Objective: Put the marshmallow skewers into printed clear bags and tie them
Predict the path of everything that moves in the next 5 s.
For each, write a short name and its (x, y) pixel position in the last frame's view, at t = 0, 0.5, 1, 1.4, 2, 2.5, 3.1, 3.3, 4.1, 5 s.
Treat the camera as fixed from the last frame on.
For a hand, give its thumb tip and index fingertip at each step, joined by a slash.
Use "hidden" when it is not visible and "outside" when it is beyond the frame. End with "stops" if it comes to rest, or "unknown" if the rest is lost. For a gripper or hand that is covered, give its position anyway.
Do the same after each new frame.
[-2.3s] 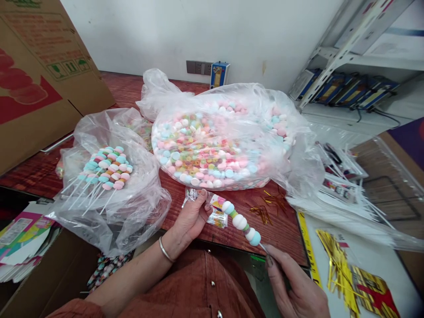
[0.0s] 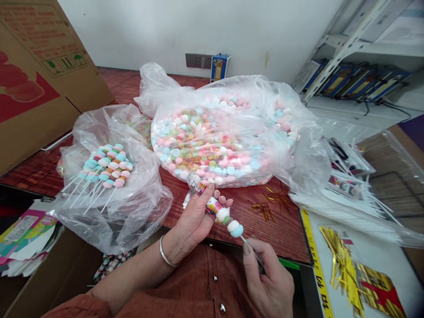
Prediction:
pastel marshmallow skewer: (224, 216) (219, 216) (217, 214) (218, 213) (220, 212) (220, 207) (219, 207) (224, 206) (227, 201) (232, 197)
printed clear bag: (206, 196) (206, 193) (205, 193) (204, 191) (204, 191) (207, 189) (212, 192) (217, 190) (225, 197) (232, 194)
left hand: (216, 182)/(214, 188) (211, 179)/(214, 186) (209, 180)/(214, 187) (206, 177)/(212, 184) (206, 177)/(214, 190) (213, 179)/(219, 190) (218, 182)/(224, 189) (215, 179)/(225, 183) (236, 196)/(238, 201) (239, 210)/(245, 216)
right hand: (246, 248)/(242, 248) (235, 242)/(229, 254) (234, 246)/(226, 239) (232, 241)/(224, 243) (242, 232)/(236, 246) (231, 235)/(225, 230) (233, 231)/(229, 238) (239, 224)/(233, 237) (238, 224)/(231, 224) (240, 215)/(237, 226)

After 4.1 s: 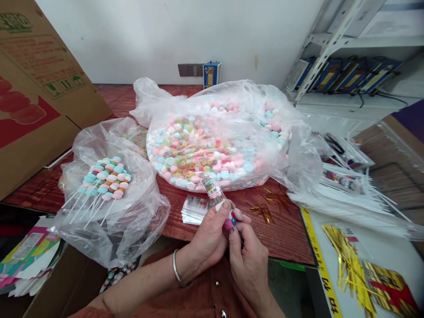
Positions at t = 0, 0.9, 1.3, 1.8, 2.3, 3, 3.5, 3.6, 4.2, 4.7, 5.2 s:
pastel marshmallow skewer: (222, 207) (227, 202) (225, 207) (226, 207) (229, 206) (254, 216) (253, 215) (255, 216) (250, 216) (251, 221) (252, 207)
printed clear bag: (219, 202) (226, 199) (224, 204) (226, 206) (230, 206) (255, 215) (255, 215) (256, 215) (251, 216) (252, 222) (254, 206)
gold twist tie: hidden hidden hidden hidden hidden hidden (250, 222) (249, 221) (277, 213) (278, 208) (244, 218)
left hand: (229, 201)/(233, 206) (234, 215)/(241, 221) (236, 227)/(241, 225) (218, 214)/(218, 215) (214, 210)/(217, 214) (234, 219)/(243, 215) (233, 219)/(244, 213) (234, 220)/(244, 214) (229, 218)/(239, 213) (228, 220)/(239, 217) (233, 213)/(238, 212)
right hand: (234, 229)/(228, 230) (236, 220)/(234, 231) (235, 227)/(228, 233) (277, 222)/(274, 222) (278, 220)/(276, 225) (252, 228)/(251, 238) (258, 224)/(253, 231) (257, 224)/(253, 233) (284, 211)/(281, 221) (289, 212)/(280, 218) (250, 223)/(242, 230)

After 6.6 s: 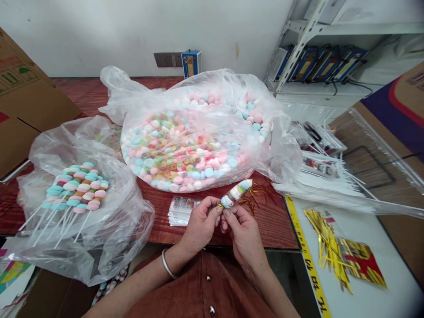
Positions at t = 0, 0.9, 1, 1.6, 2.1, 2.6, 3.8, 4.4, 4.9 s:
pastel marshmallow skewer: (234, 194) (232, 193) (232, 192) (230, 189) (236, 215) (238, 206) hidden hidden hidden
printed clear bag: (236, 193) (234, 191) (233, 190) (231, 187) (237, 215) (239, 203) hidden hidden hidden
gold twist tie: (221, 208) (218, 207) (218, 207) (219, 204) (219, 213) (233, 230) hidden hidden hidden
printed clear bag: hidden hidden hidden hidden hidden (188, 208) (188, 208) (204, 200) (190, 207)
left hand: (223, 206)/(225, 209) (219, 208)/(228, 206) (220, 208)/(228, 204) (215, 206)/(216, 205) (223, 211)/(225, 213) unknown
right hand: (225, 209)/(225, 218) (220, 208)/(220, 215) (220, 207)/(221, 218) (222, 206)/(220, 213) (225, 215)/(226, 221) (236, 230)/(238, 242) (208, 204)/(206, 203) (215, 208)/(218, 192) (205, 208)/(209, 222)

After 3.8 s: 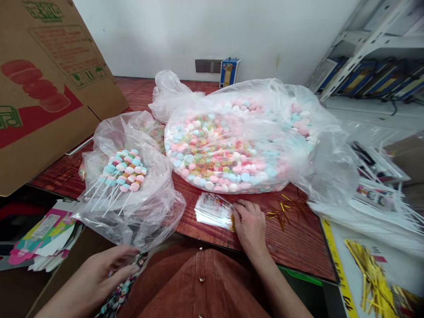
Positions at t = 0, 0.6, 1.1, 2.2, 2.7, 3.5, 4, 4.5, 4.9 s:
pastel marshmallow skewer: hidden hidden hidden hidden (125, 171) (245, 218) (255, 222) (249, 227) (231, 227)
printed clear bag: (215, 208) (235, 203) (221, 207) (214, 204) (211, 201) (206, 197) (212, 199) (217, 203) (215, 202)
left hand: (138, 266)/(143, 256) (233, 200)/(230, 197) (227, 201)/(218, 205) (213, 198)/(211, 203) unknown
right hand: (235, 208)/(232, 207) (249, 213)/(252, 198) (240, 211)/(241, 226) (227, 214)/(223, 201) (105, 183)/(109, 185) (274, 250)/(267, 243) (287, 259)/(280, 249) (279, 262)/(274, 252) (253, 256)/(246, 265)

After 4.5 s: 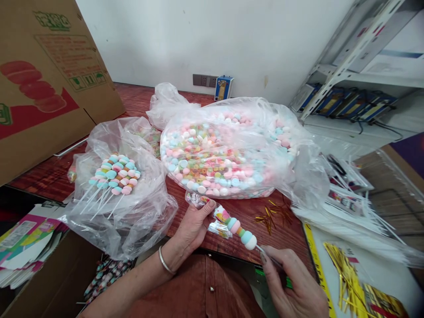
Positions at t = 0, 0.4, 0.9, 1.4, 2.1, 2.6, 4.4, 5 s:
pastel marshmallow skewer: (237, 229) (221, 229) (217, 227) (220, 225) (217, 223) (219, 212) (226, 198) (229, 213)
printed clear bag: (208, 207) (206, 206) (204, 206) (204, 204) (209, 206) (216, 207) (225, 196) (229, 210)
left hand: (216, 201)/(212, 201) (211, 195)/(210, 197) (206, 193)/(208, 195) (205, 189)/(209, 198) (209, 190)/(213, 196) (222, 204)/(228, 212) (235, 222)/(241, 213) (237, 233)/(243, 230)
right hand: (264, 260)/(259, 252) (241, 256)/(234, 266) (239, 260)/(231, 258) (236, 251)/(236, 268) (227, 247)/(221, 261) (226, 227)/(217, 236) (237, 219)/(233, 231) (233, 230)/(227, 246)

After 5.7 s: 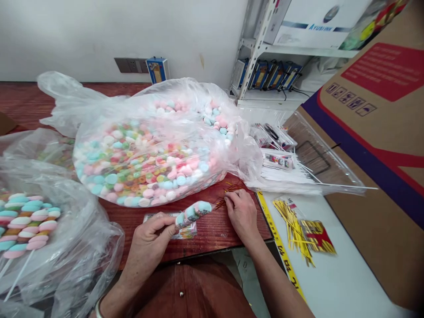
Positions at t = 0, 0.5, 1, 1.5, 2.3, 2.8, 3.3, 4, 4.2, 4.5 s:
pastel marshmallow skewer: (191, 214) (204, 216) (206, 200) (201, 192) (201, 221) (178, 235) hidden hidden hidden hidden
printed clear bag: (193, 213) (205, 216) (207, 198) (203, 190) (200, 219) (179, 231) hidden hidden hidden hidden
gold twist tie: (224, 200) (211, 205) (192, 213) (188, 210) (205, 237) (176, 262) hidden hidden hidden hidden
printed clear bag: (171, 223) (171, 223) (171, 223) (171, 223) (171, 223) (171, 223) (171, 223) (157, 226) (156, 228) (155, 229)
left hand: (181, 224)/(183, 226) (186, 224)/(198, 224) (187, 213)/(195, 209) (188, 210)/(194, 206) (191, 246)/(216, 234) (171, 265)/(187, 250) unknown
right hand: (228, 198)/(225, 198) (221, 200)/(221, 208) (195, 217)/(194, 221) (193, 211)/(193, 215) (203, 246)/(211, 258) (177, 267)/(186, 281) (186, 215)/(183, 213) (187, 223)/(182, 216) (178, 228)/(180, 215) (171, 234)/(170, 238)

